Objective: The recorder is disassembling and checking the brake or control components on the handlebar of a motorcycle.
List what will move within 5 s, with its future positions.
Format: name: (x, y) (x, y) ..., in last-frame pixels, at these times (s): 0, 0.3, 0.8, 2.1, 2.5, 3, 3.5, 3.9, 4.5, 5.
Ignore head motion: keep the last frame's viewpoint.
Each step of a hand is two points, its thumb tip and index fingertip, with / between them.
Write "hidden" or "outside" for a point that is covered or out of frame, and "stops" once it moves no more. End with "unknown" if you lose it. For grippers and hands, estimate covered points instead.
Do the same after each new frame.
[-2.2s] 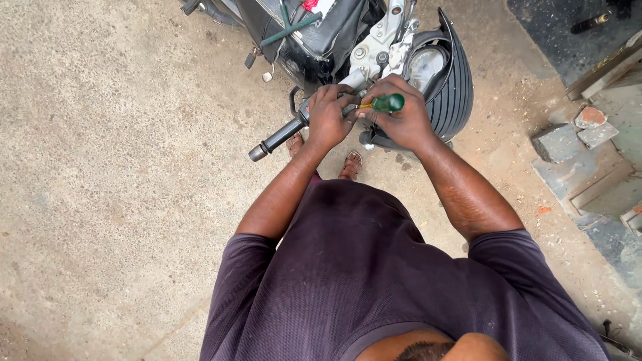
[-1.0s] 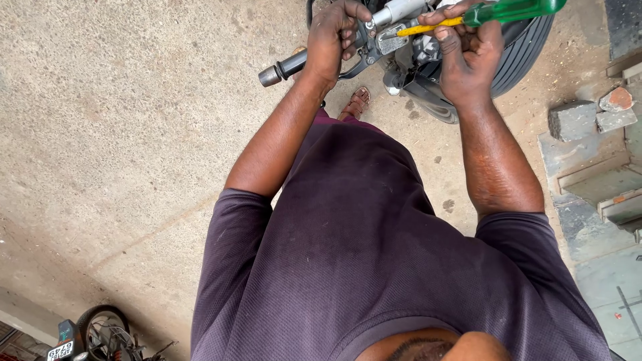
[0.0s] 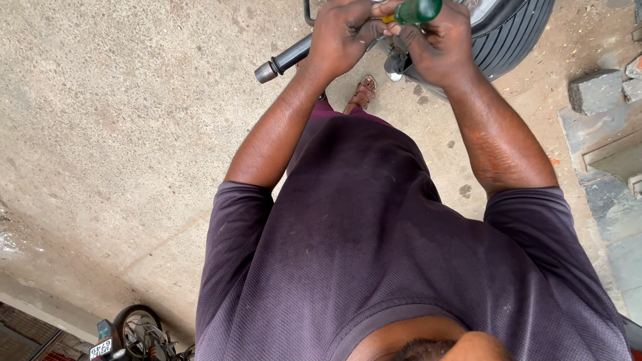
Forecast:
green-handled screwdriver with yellow shaft: (406, 13) (407, 14) (405, 14) (405, 25) (494, 5) (544, 29) (498, 28) (473, 31) (465, 39) (330, 96)
left hand: (391, 29)/(383, 20) (392, 31)/(385, 14) (383, 32)/(387, 6) (365, 47)/(363, 27) (351, 36)/(351, 36) (381, 40)/(359, 10) (371, 44)/(350, 16) (376, 25)/(360, 10) (348, 8)/(335, 6) outside/(281, 20)
right hand: (388, 24)/(384, 12) (385, 22)/(391, 8) (385, 25)/(382, 18) (381, 43)/(386, 23) (462, 14)/outside (502, 27)/(516, 18) (481, 34)/(495, 13) (463, 29)/(476, 8) (457, 36)/(467, 20) (333, 102)/(327, 89)

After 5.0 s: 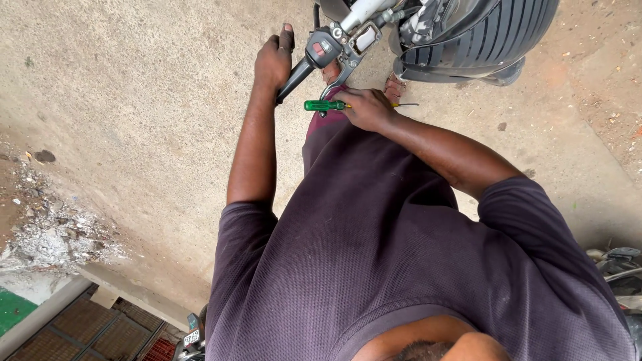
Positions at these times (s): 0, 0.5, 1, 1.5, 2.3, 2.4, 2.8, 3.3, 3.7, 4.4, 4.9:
green-handled screwdriver with yellow shaft: (339, 105) (324, 97) (323, 96) (325, 94) (405, 104) (410, 103) (420, 94) (424, 92) (425, 92) (433, 92) (434, 95)
rectangular brake reservoir cap with rubber seal: hidden hidden hidden hidden (361, 27) (362, 27) (361, 18) (358, 17) (359, 24) (340, 20) (343, 23)
curved metal brake lever: (333, 85) (329, 83) (330, 82) (333, 79) hidden hidden hidden hidden hidden (321, 69) (321, 69)
left hand: (285, 25)/(284, 42) (295, 25)/(294, 45) (297, 23)/(294, 42) (306, 23)/(300, 38) (371, 43)/(344, 20) (370, 41)/(344, 19) (371, 28)/(342, 19) (369, 33)/(338, 8) (363, 37)/(346, 10) (344, 28)/(335, 17) (348, 31)/(333, 12)
right hand: (344, 111)/(335, 100) (330, 101)/(326, 89) (329, 101)/(328, 91) (331, 98)/(330, 90) (399, 109)/(401, 100) (404, 107)/(409, 103) (413, 94)/(419, 97) (414, 95)/(421, 100) (415, 95)/(422, 101) (422, 91)/(424, 100) (424, 94)/(426, 101)

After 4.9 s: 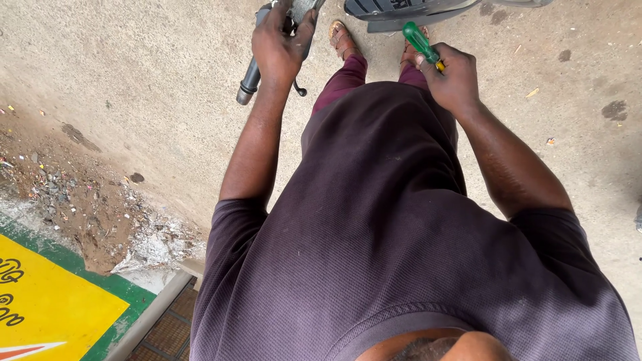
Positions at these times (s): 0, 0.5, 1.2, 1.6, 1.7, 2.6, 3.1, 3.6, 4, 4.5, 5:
green-handled screwdriver with yellow shaft: (430, 54) (430, 55) (301, 90) (229, 88) (231, 84) (237, 70) (237, 72) (239, 71) (248, 85) (365, 71) (380, 61)
rectangular brake reservoir cap with rubber seal: (304, 7) (307, 3) (281, 4) (281, 4) (281, 4) (281, 4) (281, 4) (281, 4) (281, 4) (238, 25) (210, 27)
left hand: (313, 13)/outside (316, 15)/outside (285, 83)/(314, 66) (209, 78)/(243, 78) (213, 75)/(246, 75) (221, 57)/(255, 63) (225, 58)/(252, 65) (231, 58)/(250, 67) (246, 72)/(258, 73) (265, 41)/(225, 19) (238, 49)/(202, 24)
right hand: (418, 56)/(424, 63) (415, 57)/(427, 64) (327, 76)/(316, 64) outside outside outside outside outside (298, 85)/(270, 21) (352, 90)/(349, 67) (370, 80)/(372, 64)

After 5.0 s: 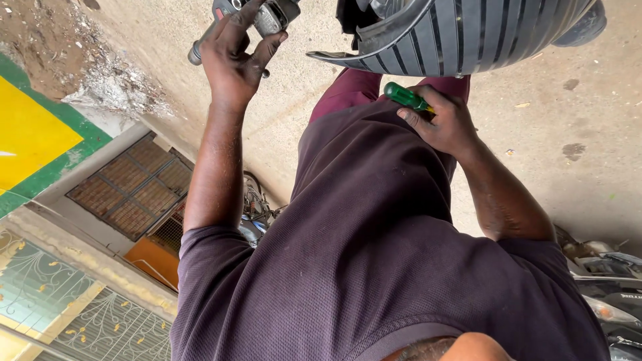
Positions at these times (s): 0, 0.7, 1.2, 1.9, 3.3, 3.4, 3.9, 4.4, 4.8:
green-handled screwdriver with yellow shaft: (416, 101) (416, 101) (414, 102) (423, 105) (420, 115) (420, 116) (419, 119) (427, 116) (357, 86)
rectangular brake reservoir cap with rubber seal: (267, 18) (274, 16) (286, 15) (284, 6) hidden hidden hidden (303, 17) (303, 17)
left hand: (286, 40)/(259, 1) (288, 40)/outside (297, 37)/outside (298, 32)/outside (298, 35)/(287, 12) (299, 37)/(288, 13) (302, 36)/(296, 25) (316, 33)/(291, 11) (311, 46)/(287, 13)
right hand: (399, 116)/(408, 98) (399, 112)/(409, 101) (399, 115)/(406, 98) (407, 115)/(414, 100) (406, 125)/(416, 116) (405, 125)/(414, 115) (404, 130)/(412, 112) (402, 127)/(411, 101) (332, 81)/(352, 65)

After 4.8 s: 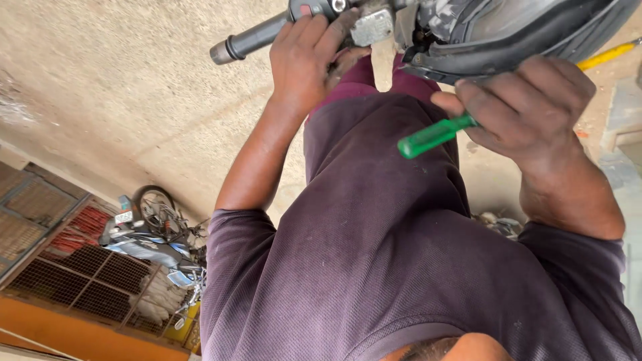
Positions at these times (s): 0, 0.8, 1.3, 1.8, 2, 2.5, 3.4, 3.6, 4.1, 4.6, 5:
green-handled screwdriver with yellow shaft: (476, 117) (440, 120) (430, 123) (419, 105) (415, 105) (421, 98) (432, 96) (431, 95) (442, 114) (441, 119) (438, 130)
rectangular brake reservoir cap with rubber seal: (372, 27) (399, 95) (393, 94) (391, 90) (390, 89) (382, 89) (398, 89) (400, 89) (405, 87) (403, 87) (401, 94)
left hand: (368, 56)/(349, 14) (370, 90)/(374, 82) (364, 89)/(362, 74) (363, 74)/(349, 73) (363, 77)/(344, 77) (350, 71)/(353, 59) (364, 78)/(360, 56) (367, 81)/(358, 64) (375, 108)/(373, 98) (382, 121)/(365, 103) (388, 127)/(378, 78)
right hand: (436, 107)/(469, 94) (415, 110)/(417, 95) (416, 112)/(419, 104) (399, 95)/(401, 92) (397, 88)/(395, 86) (406, 85)/(394, 81) (406, 91)/(409, 83) (411, 88)/(416, 80) (412, 100)/(424, 88) (416, 102)/(425, 96) (401, 115)/(408, 116)

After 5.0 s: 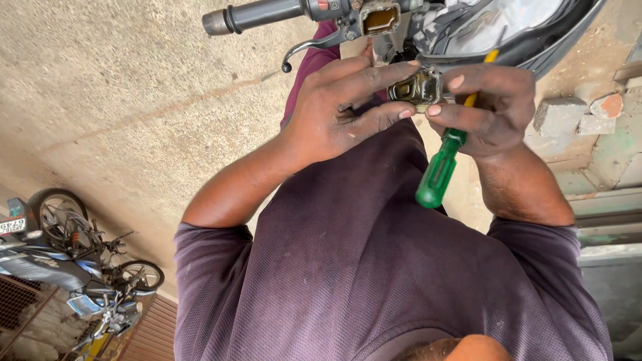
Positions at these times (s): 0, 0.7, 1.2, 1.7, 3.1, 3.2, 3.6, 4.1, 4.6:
green-handled screwdriver with yellow shaft: (457, 128) (512, 140) (505, 122) (499, 86) (489, 109) (484, 91) (469, 78) (474, 84) (447, 130)
rectangular brake reservoir cap with rubber seal: (416, 89) (429, 111) (420, 94) (403, 71) (404, 102) (402, 92) (399, 73) (388, 73) (389, 87)
left hand: (406, 121)/(408, 65) (415, 144)/(419, 93) (416, 120)/(409, 80) (385, 91)/(378, 54) (389, 116)/(388, 88) (387, 99)/(392, 81) (381, 79)/(387, 79) (366, 66)/(387, 69) (371, 76)/(394, 78)
right hand: (415, 111)/(428, 111) (438, 139)/(471, 91) (436, 120)/(452, 79) (435, 82)/(441, 43) (427, 103)/(430, 77) (427, 94)/(426, 63) (418, 79)/(417, 49) (423, 92)/(424, 60) (397, 105)/(411, 97)

